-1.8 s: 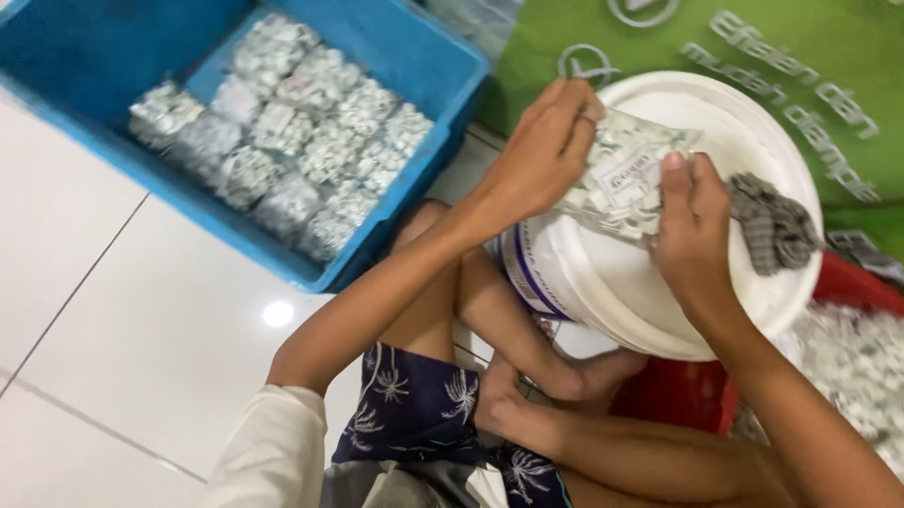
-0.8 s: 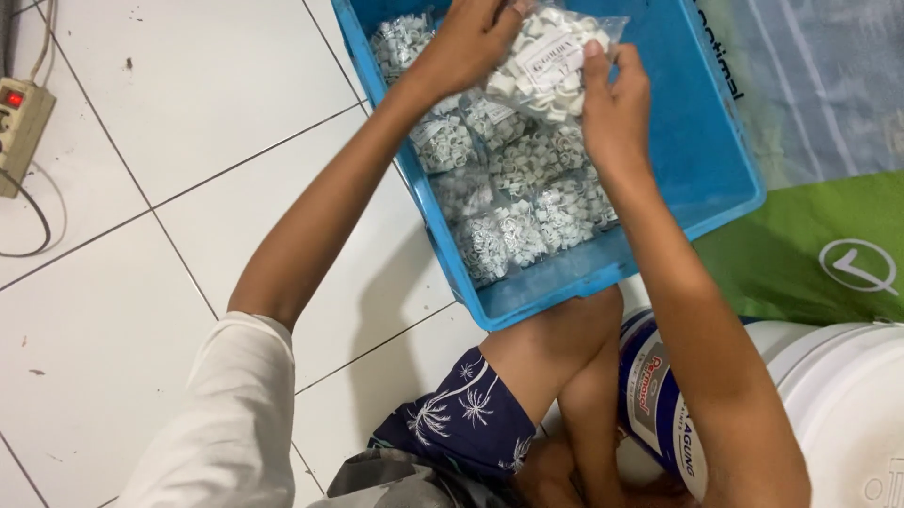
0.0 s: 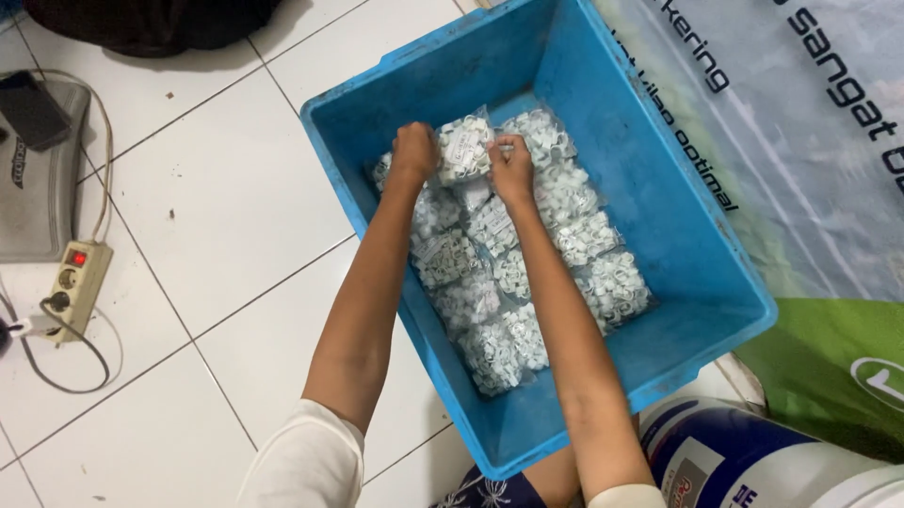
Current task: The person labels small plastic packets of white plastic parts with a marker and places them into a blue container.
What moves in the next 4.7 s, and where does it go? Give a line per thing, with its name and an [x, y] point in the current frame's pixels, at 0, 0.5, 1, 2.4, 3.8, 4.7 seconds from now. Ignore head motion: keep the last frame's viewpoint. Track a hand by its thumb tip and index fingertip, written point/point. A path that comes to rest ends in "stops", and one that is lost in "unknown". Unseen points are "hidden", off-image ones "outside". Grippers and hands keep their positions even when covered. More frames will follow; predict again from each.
clear packet of white cable clips: [463, 148] [460, 136] [475, 137] [482, 165] stops
left hand: [431, 148]/[436, 145] [426, 142]/[435, 139] [446, 150]/[448, 142] outside outside outside
right hand: [492, 142]/[496, 141] [488, 168]/[492, 140] [491, 170]/[501, 147] outside outside outside

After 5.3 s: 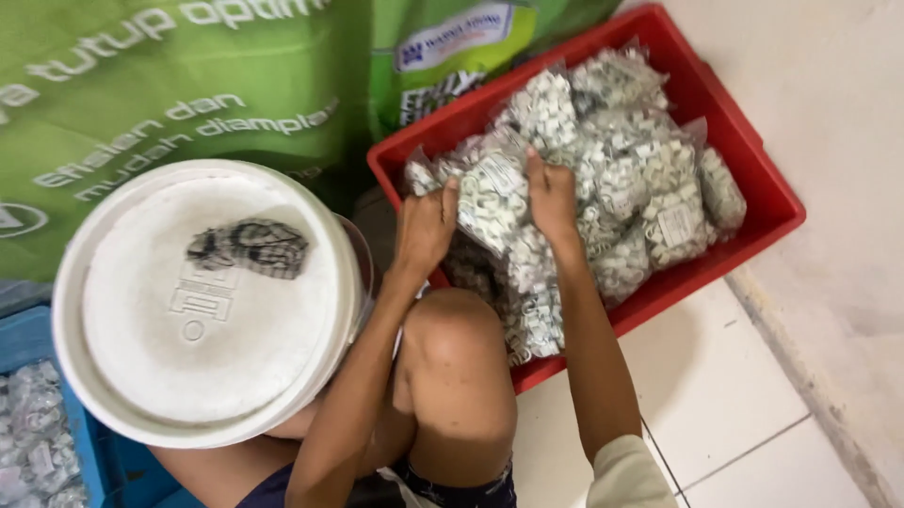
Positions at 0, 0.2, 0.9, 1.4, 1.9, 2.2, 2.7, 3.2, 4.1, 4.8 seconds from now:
clear packet of white cable clips: [493, 198] [465, 217] [163, 340] [122, 357] [142, 347] [150, 346] [173, 335] [161, 351] [154, 347] [149, 345]
gray checkered cloth: [251, 248] [251, 248] [251, 248] [219, 215] [233, 263] [244, 218] [240, 220] [217, 270] [230, 256] [235, 281]
left hand: [454, 181]/[444, 220] [410, 202]/[416, 253] [143, 363]/[181, 398] [60, 359]/[23, 326] [193, 373]/[128, 285] [196, 371]/[129, 287] [206, 357]/[141, 278] [193, 377]/[137, 304] [198, 396]/[132, 290] [190, 387]/[127, 292]
right hand: [531, 153]/[536, 202] [527, 128]/[531, 204] [163, 261]/[228, 259] [192, 256]/[171, 203] [201, 302]/[169, 272] [219, 245]/[199, 218] [214, 255]/[199, 216] [202, 308]/[147, 283] [199, 289]/[161, 268] [210, 319]/[164, 292]

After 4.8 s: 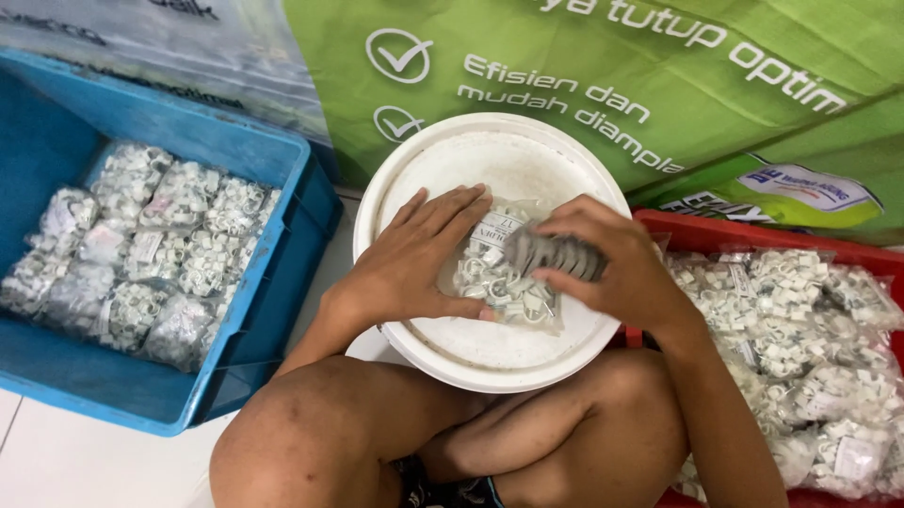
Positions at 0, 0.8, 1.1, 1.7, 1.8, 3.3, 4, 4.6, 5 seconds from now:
clear packet of white cable clips: [507, 267] [506, 265] [506, 266] [500, 267] [501, 266] [495, 259] [503, 256] [500, 252] [498, 247]
gray checkered cloth: [554, 255] [555, 243] [554, 218] [532, 233] [512, 260] [482, 277] [550, 262] [491, 295] [476, 290]
left hand: [497, 321]/[492, 206] [489, 317]/[489, 204] [490, 316]/[488, 203] [493, 315]/[482, 198] [492, 320]/[479, 198] [486, 322]/[468, 177] [488, 309]/[478, 197] [483, 323]/[479, 197] [476, 323]/[476, 198]
right hand: [539, 276]/[535, 232] [540, 258]/[541, 223] [543, 228]/[548, 196] [513, 247]/[514, 215] [492, 272]/[485, 236] [469, 291]/[465, 257] [534, 280]/[529, 239] [477, 309]/[474, 269] [458, 308]/[453, 279]

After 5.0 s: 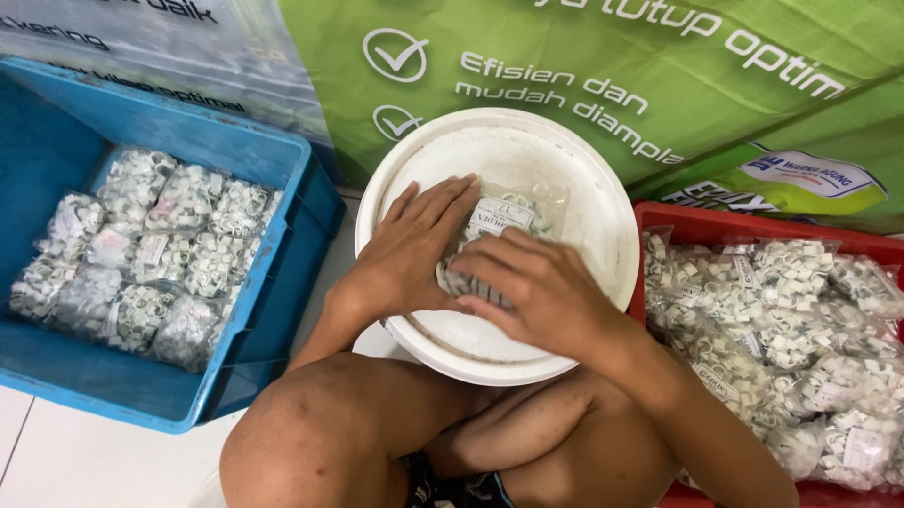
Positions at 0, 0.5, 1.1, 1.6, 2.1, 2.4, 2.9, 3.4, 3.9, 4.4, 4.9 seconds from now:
gray checkered cloth: [477, 282] [489, 271] [521, 255] [499, 288] [504, 271] [490, 293] [519, 262] [541, 259] [539, 277] [559, 230] [554, 244]
left hand: [478, 316]/[476, 191] [484, 313]/[477, 192] [484, 311]/[479, 190] [482, 316]/[479, 192] [480, 308]/[478, 191] [475, 310]/[479, 191] [483, 306]/[479, 190] [484, 303]/[477, 186] [486, 302]/[477, 187] [487, 300]/[476, 185] [493, 299]/[481, 185]
right hand: [459, 300]/[454, 271] [467, 283]/[471, 253] [503, 265]/[503, 231] [474, 304]/[472, 270] [487, 276]/[484, 250] [478, 308]/[474, 281] [499, 273]/[495, 246] [527, 272]/[525, 237] [523, 293]/[515, 251] [547, 252]/[558, 195] [546, 258]/[547, 218]

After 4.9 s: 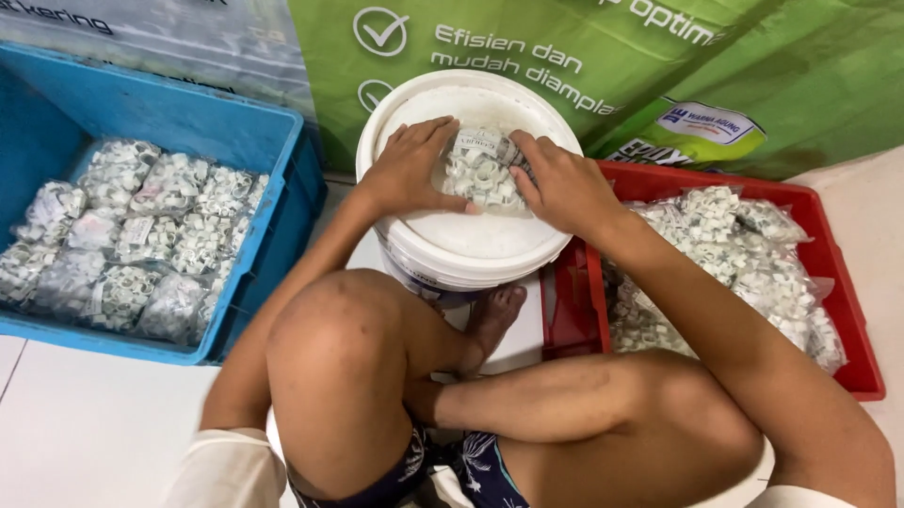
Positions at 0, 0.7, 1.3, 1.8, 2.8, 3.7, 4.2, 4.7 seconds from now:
gray checkered cloth: [520, 159] [541, 161] [527, 151] [529, 180] [536, 165] [526, 167] [542, 156] [515, 127]
right hand: [515, 169]/[513, 141] [531, 175]/[534, 131] [514, 160]/[514, 130] [516, 191]/[502, 175] [522, 179]/[535, 149] [505, 176]/[511, 146] [520, 166]/[526, 142] [507, 140]/[503, 120]

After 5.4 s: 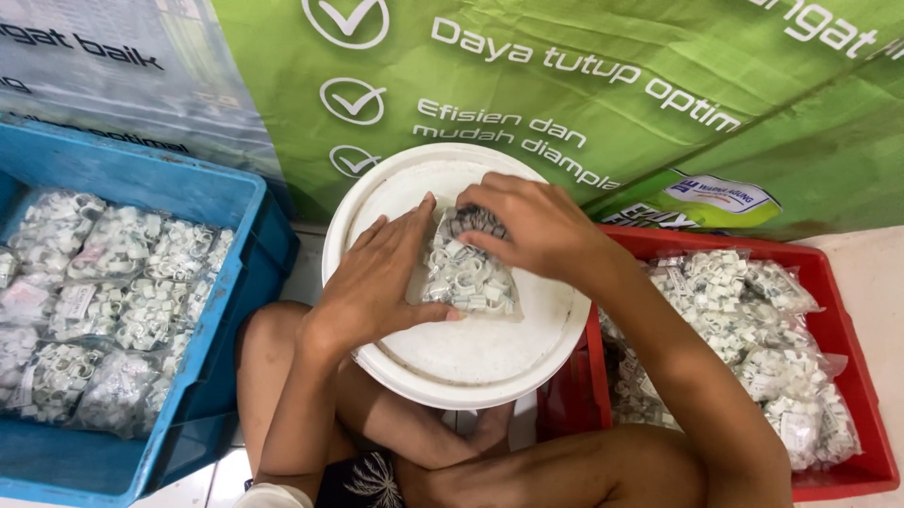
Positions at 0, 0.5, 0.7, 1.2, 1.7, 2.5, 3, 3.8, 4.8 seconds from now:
gray checkered cloth: [480, 223] [474, 214] [462, 229] [453, 236] [455, 228] [506, 251] [503, 255] [529, 233] [529, 232]
left hand: [453, 318]/[430, 198] [454, 321]/[427, 196] [454, 321]/[429, 195] [451, 322]/[423, 195] [452, 320]/[422, 191] [458, 323]/[445, 221] stops
right hand: [470, 237]/[468, 214] [465, 228]/[457, 200] [454, 249]/[446, 218] [445, 251]/[431, 220] [448, 246]/[439, 222] [487, 260]/[482, 229] [485, 265]/[483, 235] [514, 237]/[516, 211] [515, 240]/[515, 213]

